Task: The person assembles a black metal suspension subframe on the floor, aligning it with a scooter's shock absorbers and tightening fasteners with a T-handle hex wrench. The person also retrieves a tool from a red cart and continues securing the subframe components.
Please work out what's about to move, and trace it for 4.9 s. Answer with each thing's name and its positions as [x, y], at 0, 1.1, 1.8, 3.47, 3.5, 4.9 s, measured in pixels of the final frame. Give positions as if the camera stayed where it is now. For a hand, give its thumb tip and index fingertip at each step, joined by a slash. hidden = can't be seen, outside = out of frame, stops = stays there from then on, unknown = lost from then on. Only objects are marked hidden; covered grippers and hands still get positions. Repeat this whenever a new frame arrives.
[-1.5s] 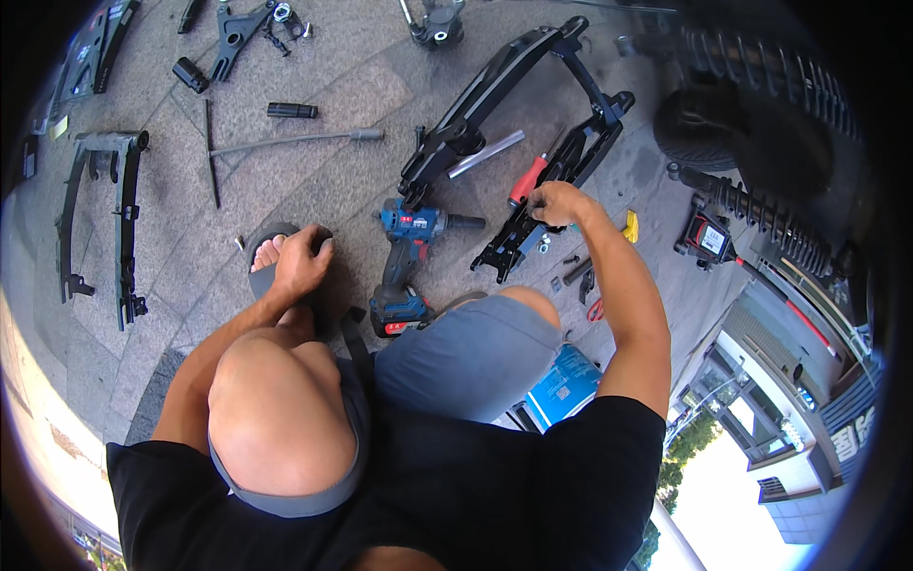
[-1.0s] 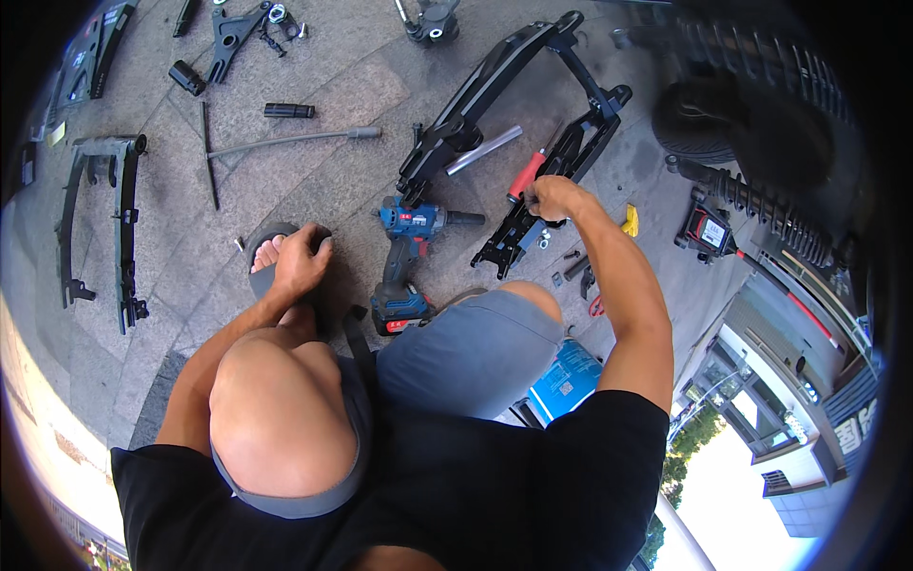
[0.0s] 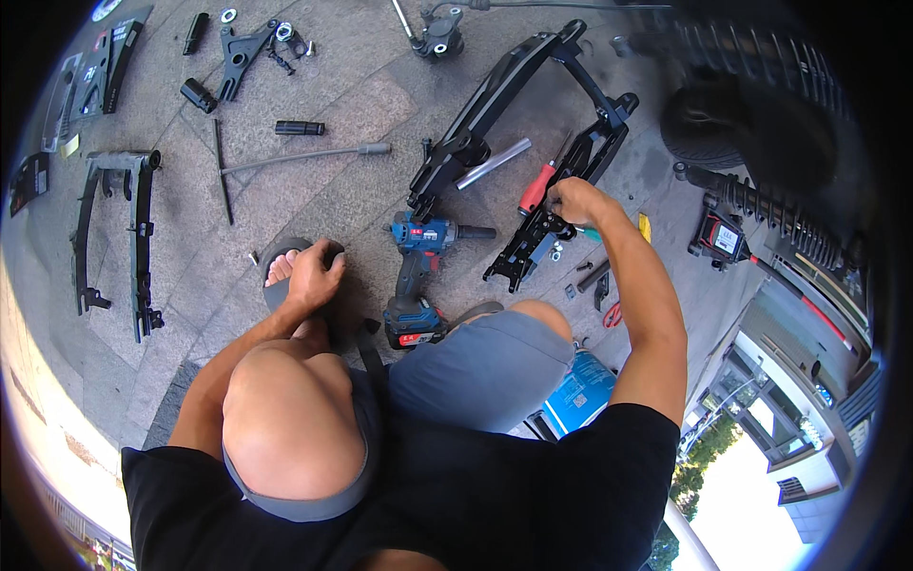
black metal swingarm subframe: [532, 148] [526, 122] stops
small black round fitting: [332, 253] [215, 365] hidden hidden hidden hidden
left hand: [339, 256]/[334, 249] [218, 358]/[227, 356] unknown
right hand: [555, 211]/[553, 206] [514, 316]/[518, 289] unknown

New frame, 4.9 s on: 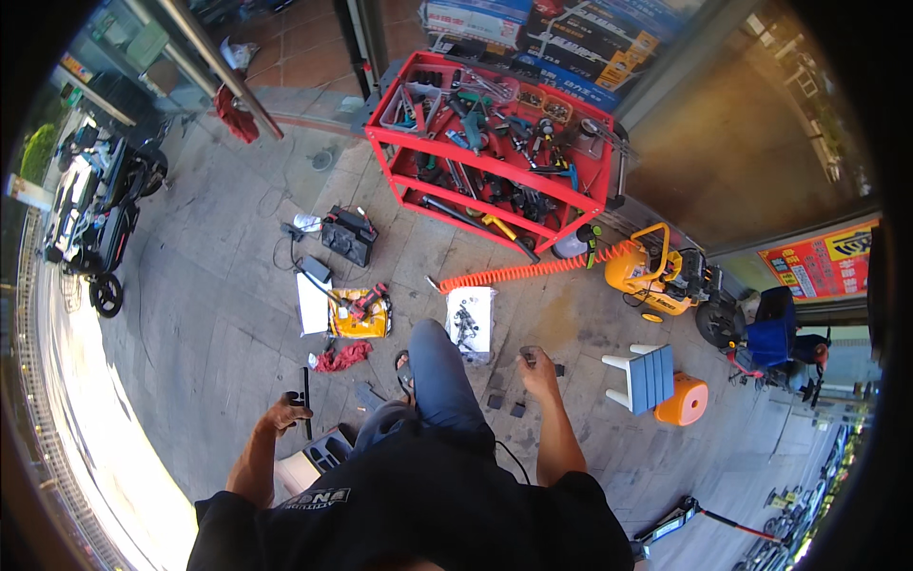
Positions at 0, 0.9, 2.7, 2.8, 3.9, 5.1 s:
blue T-handle hex wrench: hidden [568, 197] [344, 206] [324, 220] outside outside
black smartphone: [307, 403] [308, 258] hidden hidden hidden hidden
small black round fitting: [528, 357] hidden hidden hidden hidden outside
left hand: [308, 415]/[299, 398] [289, 319]/[285, 317] [315, 431]/[321, 446] [340, 465]/[350, 473] outside outside
right hand: [520, 358]/[525, 352] [573, 200]/[577, 191] [356, 196]/[344, 197] [330, 214]/[318, 215] outside outside

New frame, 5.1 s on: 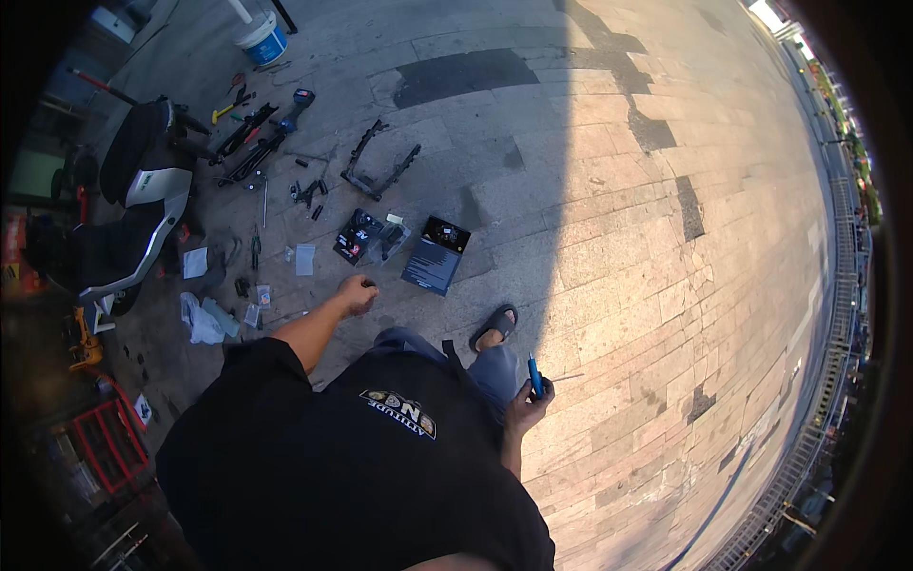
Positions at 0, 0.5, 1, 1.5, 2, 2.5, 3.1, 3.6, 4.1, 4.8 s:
blue T-handle hex wrench: [538, 378] [625, 140] [455, 34] [378, 0] [259, 108] [263, 147] stops
small black round fitting: [368, 285] [374, 172] [385, 81] [329, 117] [292, 147] [267, 169] stops
left hand: [378, 295]/[375, 293] [414, 258]/[409, 263] [375, 80]/[384, 79] [358, 51]/[359, 38] [290, 80]/[297, 72] [260, 166]/[268, 173] stops
right hand: [529, 380]/[546, 378] [621, 144]/[626, 136] [462, 42]/[453, 33] [385, 1]/[373, 1] [258, 107]/[260, 109] [261, 149]/[263, 150] [261, 148]/[264, 150] [261, 149]/[265, 149] [266, 139]/[259, 150] [259, 154]/[264, 156]

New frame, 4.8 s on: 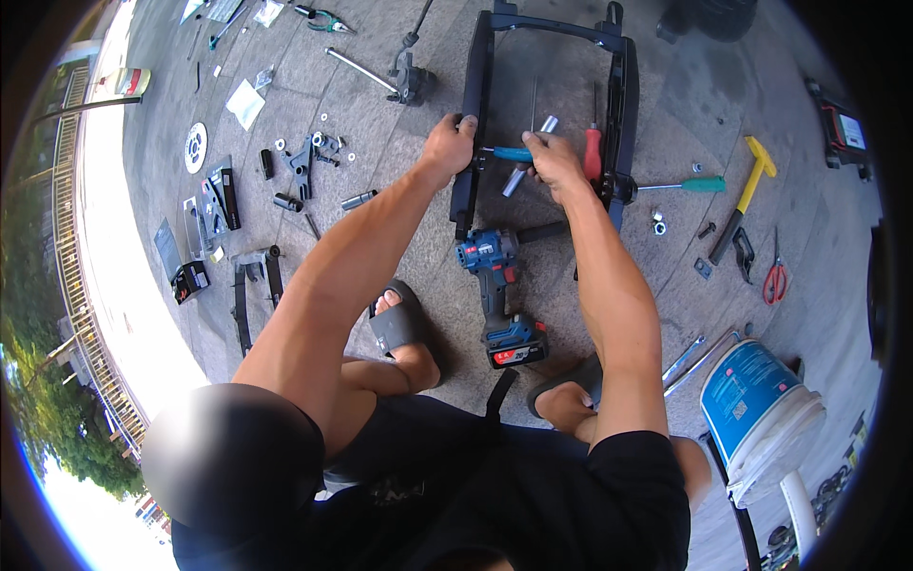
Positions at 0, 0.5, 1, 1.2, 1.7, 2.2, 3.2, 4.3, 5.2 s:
blue T-handle hex wrench: [525, 154] [534, 156] [519, 170] [527, 165] [526, 164] [540, 160] [509, 184] [517, 164] [521, 151]
small black round fitting: [459, 123] [461, 122] [459, 120] [459, 120] [460, 120] [459, 119] [439, 120] [447, 121] [459, 156]
left hand: [472, 117]/[461, 119] [473, 116]/[463, 118] [472, 115]/[464, 118] [473, 115]/[463, 118] [473, 116]/[463, 117] [472, 116]/[461, 118] [452, 115]/[447, 118] [463, 115]/[453, 119] [484, 170]/[456, 144]
right hand: [525, 133]/[526, 139] [532, 161]/[531, 144] [526, 183]/[516, 169] [534, 183]/[524, 167] [525, 172]/[524, 149] [532, 163]/[532, 150] [512, 188]/[498, 171] [523, 164]/[523, 151] [527, 160]/[525, 144]

